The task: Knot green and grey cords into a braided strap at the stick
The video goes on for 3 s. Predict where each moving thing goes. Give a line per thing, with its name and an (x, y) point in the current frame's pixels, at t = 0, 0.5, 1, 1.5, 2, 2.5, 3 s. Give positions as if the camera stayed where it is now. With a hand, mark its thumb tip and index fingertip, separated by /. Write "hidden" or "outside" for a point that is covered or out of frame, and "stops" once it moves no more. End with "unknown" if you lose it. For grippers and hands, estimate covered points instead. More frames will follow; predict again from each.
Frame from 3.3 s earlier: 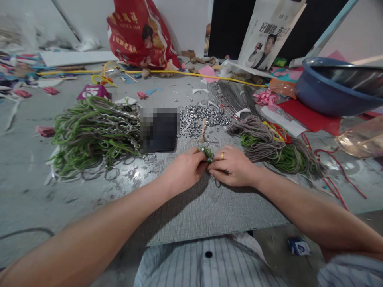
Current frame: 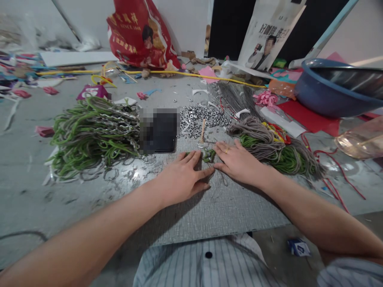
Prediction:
left hand: (208, 185)/(214, 168) (200, 197)/(209, 173) (201, 159)/(203, 152) (190, 165)/(195, 166) (181, 169)/(186, 171) (197, 161)/(198, 161) (194, 167)/(200, 160)
right hand: (214, 164)/(213, 148) (214, 166)/(228, 141) (215, 158)/(210, 144) (214, 157)/(217, 158) (213, 162)/(216, 164) (211, 160)/(210, 159) (211, 164)/(207, 163)

